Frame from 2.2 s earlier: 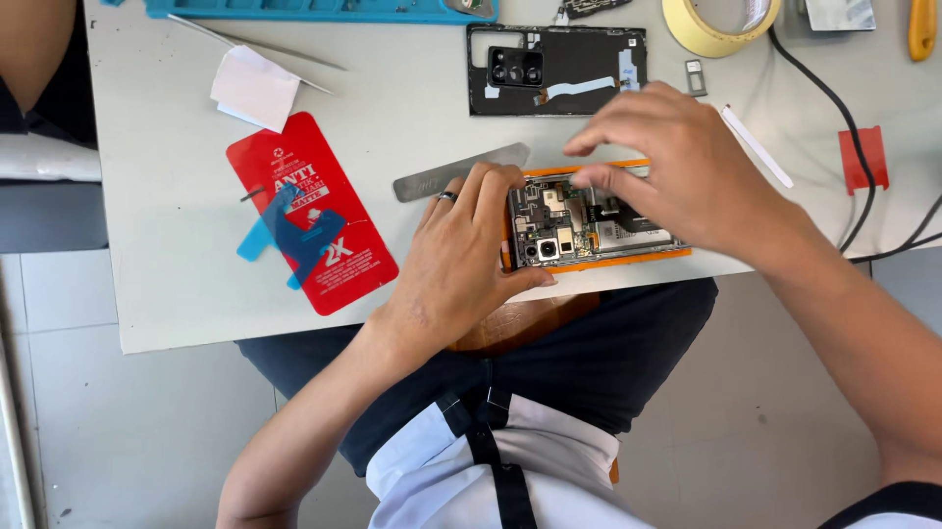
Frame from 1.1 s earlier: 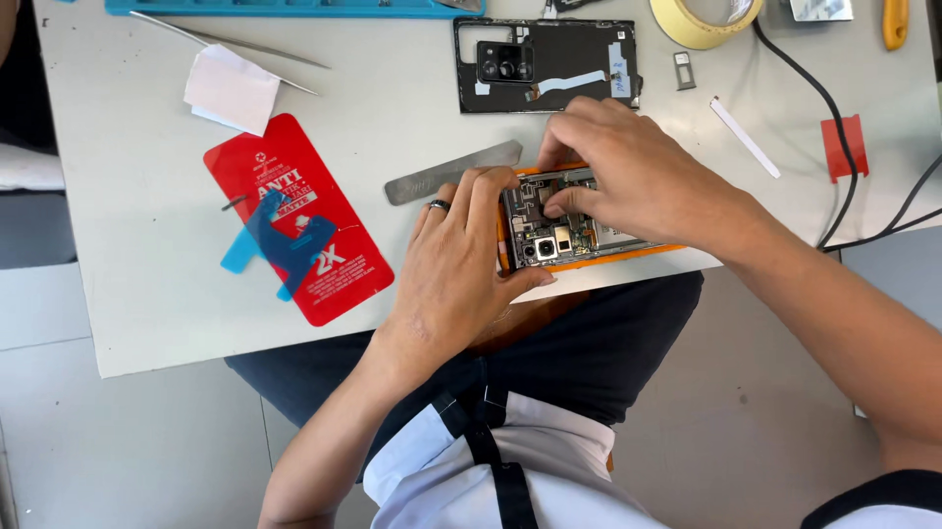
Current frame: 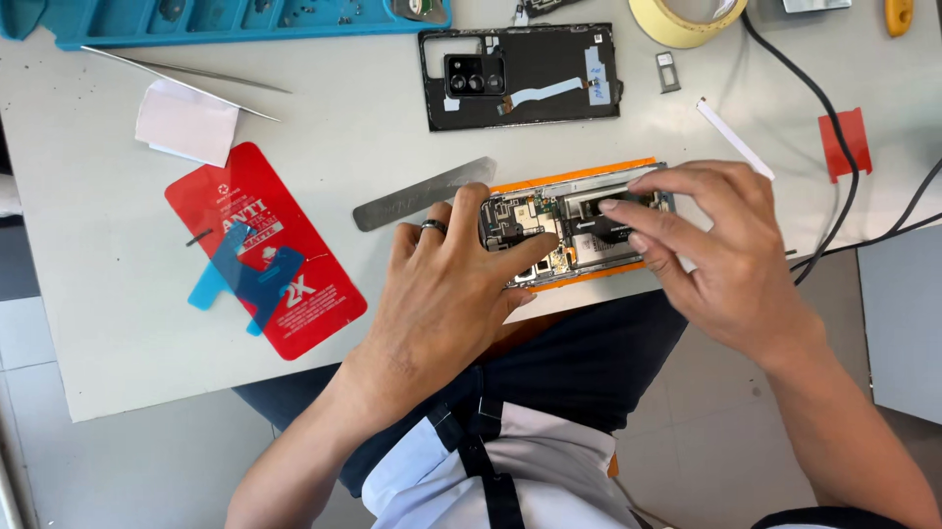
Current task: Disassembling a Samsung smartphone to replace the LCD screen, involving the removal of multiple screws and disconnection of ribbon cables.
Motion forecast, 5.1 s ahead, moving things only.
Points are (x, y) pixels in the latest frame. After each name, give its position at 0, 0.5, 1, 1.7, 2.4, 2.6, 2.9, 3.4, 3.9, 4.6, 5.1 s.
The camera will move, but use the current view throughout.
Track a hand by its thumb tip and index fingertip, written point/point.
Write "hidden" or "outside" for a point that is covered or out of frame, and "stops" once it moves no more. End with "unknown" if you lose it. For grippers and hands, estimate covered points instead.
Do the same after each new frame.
opened smartphone with orange-taped edges: (574, 226) (570, 223) (567, 225) (558, 229) (549, 235) (563, 231) (577, 228) (584, 224) (583, 222) (569, 229) (569, 231)
left hand: (524, 298)/(549, 238) (526, 287)/(551, 230) (527, 289)/(549, 231) (524, 287)/(546, 226) (528, 290)/(543, 230) (525, 291)/(544, 238) (527, 286)/(546, 236) (527, 282)/(551, 229) (520, 286)/(553, 226) (504, 294)/(539, 231) (512, 293)/(537, 237)
right hand: (647, 216)/(610, 205) (604, 233)/(566, 211) (596, 230)/(560, 204) (568, 239)/(562, 209) (566, 244)/(561, 224) (591, 232)/(552, 217) (730, 185)/(707, 151) (701, 237)/(676, 224) (675, 230)/(679, 225) (705, 216)/(686, 219) (782, 66)/(777, 51)

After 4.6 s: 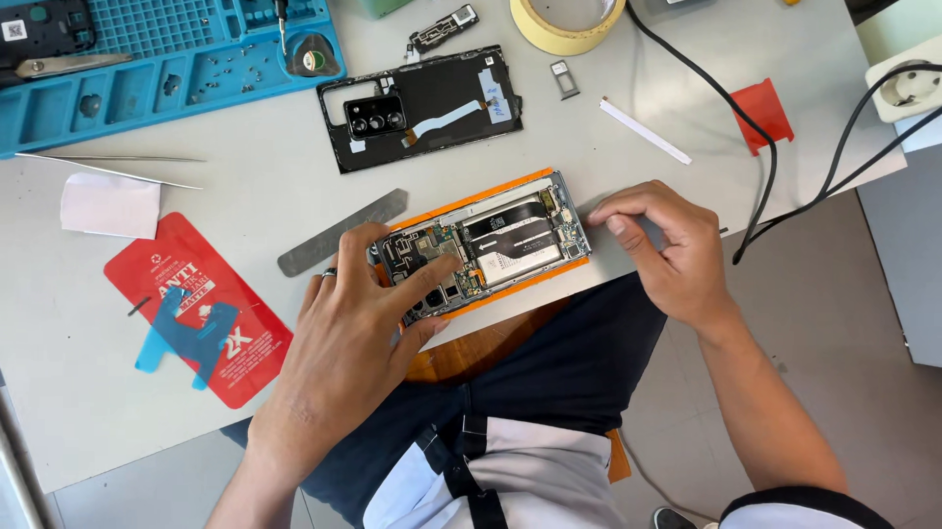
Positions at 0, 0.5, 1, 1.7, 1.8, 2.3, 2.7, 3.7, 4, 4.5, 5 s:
opened smartphone with orange-taped edges: (481, 247) (475, 250) (463, 261) (444, 264) (440, 265) (435, 262) (431, 259) (444, 257) (461, 248) stops
dark precision screwdriver: (281, 18) (281, 18) (281, 18) outside outside outside outside outside (602, 42) (640, 152) (639, 163)
left hand: (429, 318)/(451, 254) (433, 316)/(445, 260) (429, 321)/(434, 269) (423, 321)/(426, 266) (421, 320)/(422, 265) (415, 318)/(417, 268) (416, 315)/(416, 268) (422, 322)/(424, 262) (428, 315)/(441, 254) stops
right hand: (609, 213)/(595, 219) (628, 67)/(622, 53) (349, 52)/(324, 14) outside outside outside outside outside (521, 77)/outside (604, 164)/(695, 90) (607, 173)/(692, 95)

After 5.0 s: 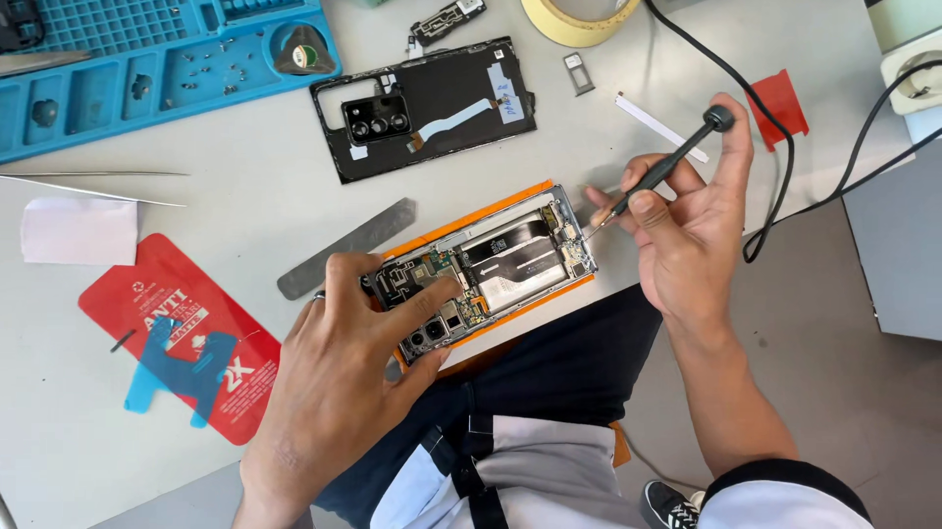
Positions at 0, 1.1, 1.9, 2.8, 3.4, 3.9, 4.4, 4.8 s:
dark precision screwdriver: (658, 172) (675, 192) (644, 255) (660, 241) (657, 290) (588, 291) (617, 264) (636, 301)
left hand: (440, 346)/(449, 277) (442, 347)/(451, 279) (441, 350)/(451, 282) (438, 348)/(449, 284) (440, 350)/(448, 285) (444, 345)/(451, 277) (413, 346)/(426, 275) (485, 344)/(475, 286)
right hand: (629, 187)/(718, 102) (630, 212)/(747, 127) (610, 263)/(682, 231) (604, 270)/(731, 217) (631, 273)/(601, 256) (598, 263)/(571, 252) (638, 245)/(586, 239) (670, 257)/(600, 254)

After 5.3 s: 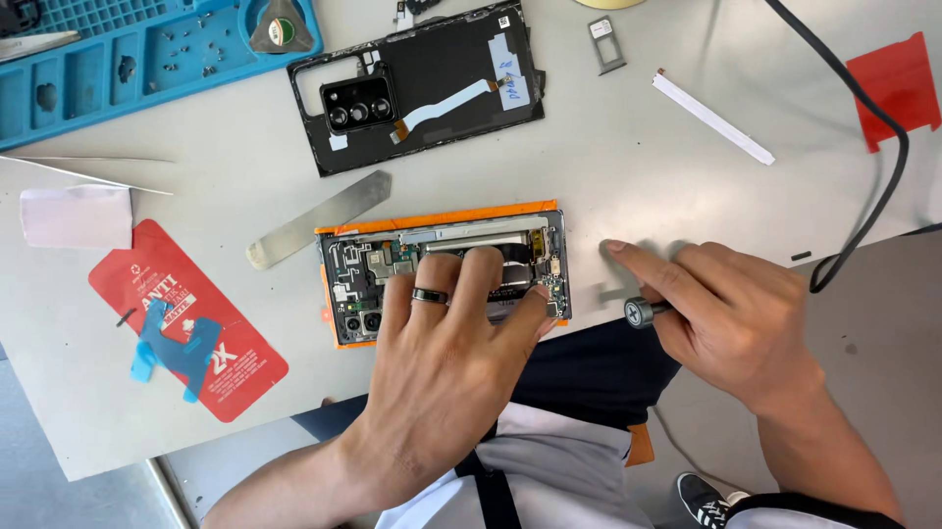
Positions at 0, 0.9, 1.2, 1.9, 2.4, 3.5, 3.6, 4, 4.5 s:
dark precision screwdriver: (645, 310) (745, 287) (740, 287) (468, 130) outside outside outside (191, 39) (687, 196)
left hand: (551, 300)/(529, 302) (538, 332)/(535, 288) (549, 300)/(536, 288) (473, 423)/(475, 379) (198, 432)/(205, 408) (274, 412)/(257, 395) (269, 415)/(253, 396) (233, 426)/(253, 403) (534, 391)/(530, 343)
right hand: (701, 267)/(617, 250) (739, 221)/(708, 205) (726, 239)/(703, 210) unknown

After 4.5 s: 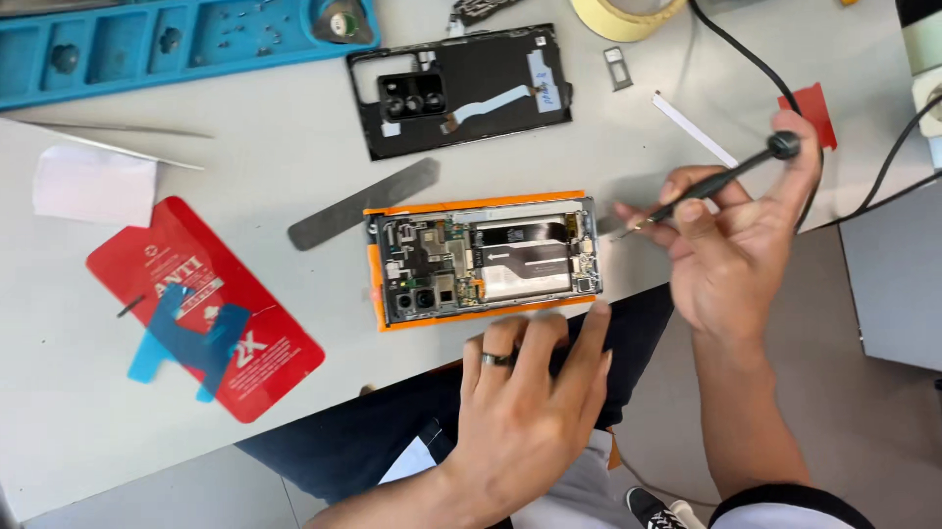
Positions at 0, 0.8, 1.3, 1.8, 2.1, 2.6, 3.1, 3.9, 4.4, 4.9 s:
opened smartphone with orange-taped edges: (484, 259) (478, 259) (482, 260) (479, 260) (478, 255) (478, 253) (479, 254) (483, 257) (481, 248) (476, 241)
dark precision screwdriver: (709, 185) (677, 181) (687, 186) (704, 188) (697, 189) (695, 193) (658, 232) (672, 224) (657, 226) (653, 225)
left hand: (604, 354)/(599, 309) (607, 315)/(610, 275) (606, 302)/(599, 262) (577, 281)/(591, 235) (570, 275)/(591, 234) (572, 275)/(589, 232) (572, 281)/(589, 234) (574, 278)/(583, 238) (562, 277)/(573, 267) (567, 280)/(560, 237)
right hand: (679, 193)/(773, 130) (649, 185)/(738, 118) (658, 191)/(753, 127) (673, 190)/(769, 133) (673, 191)/(781, 138) (657, 200)/(800, 138) (618, 247)/(674, 206) (634, 227)/(711, 186) (605, 237)/(701, 182) (591, 248)/(703, 185)

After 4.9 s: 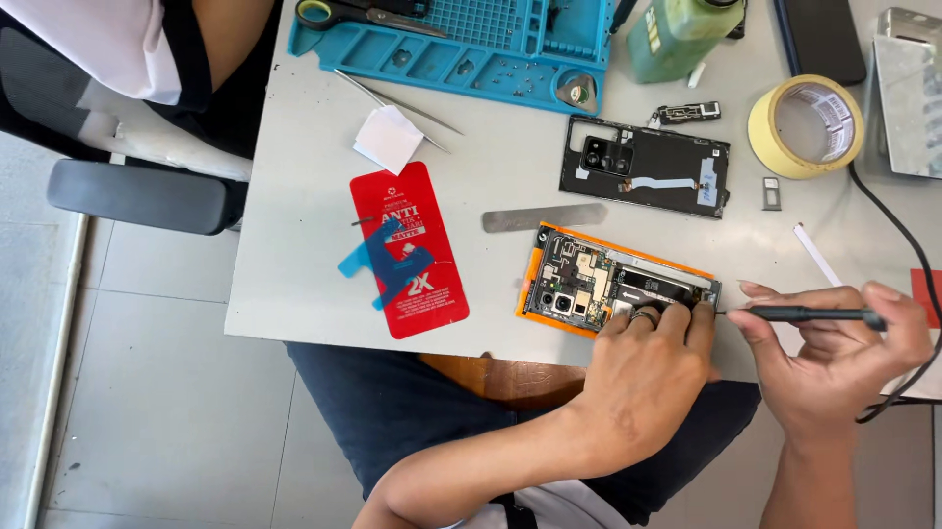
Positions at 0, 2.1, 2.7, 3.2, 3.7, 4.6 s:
opened smartphone with orange-taped edges: (618, 285) (630, 255) stops
dark precision screwdriver: (802, 314) outside outside outside (842, 268) (818, 261)
right hand: (733, 319)/(863, 294) (485, 6)/outside outside (605, 16)/outside (806, 257)/(908, 241) (788, 251)/(889, 237)

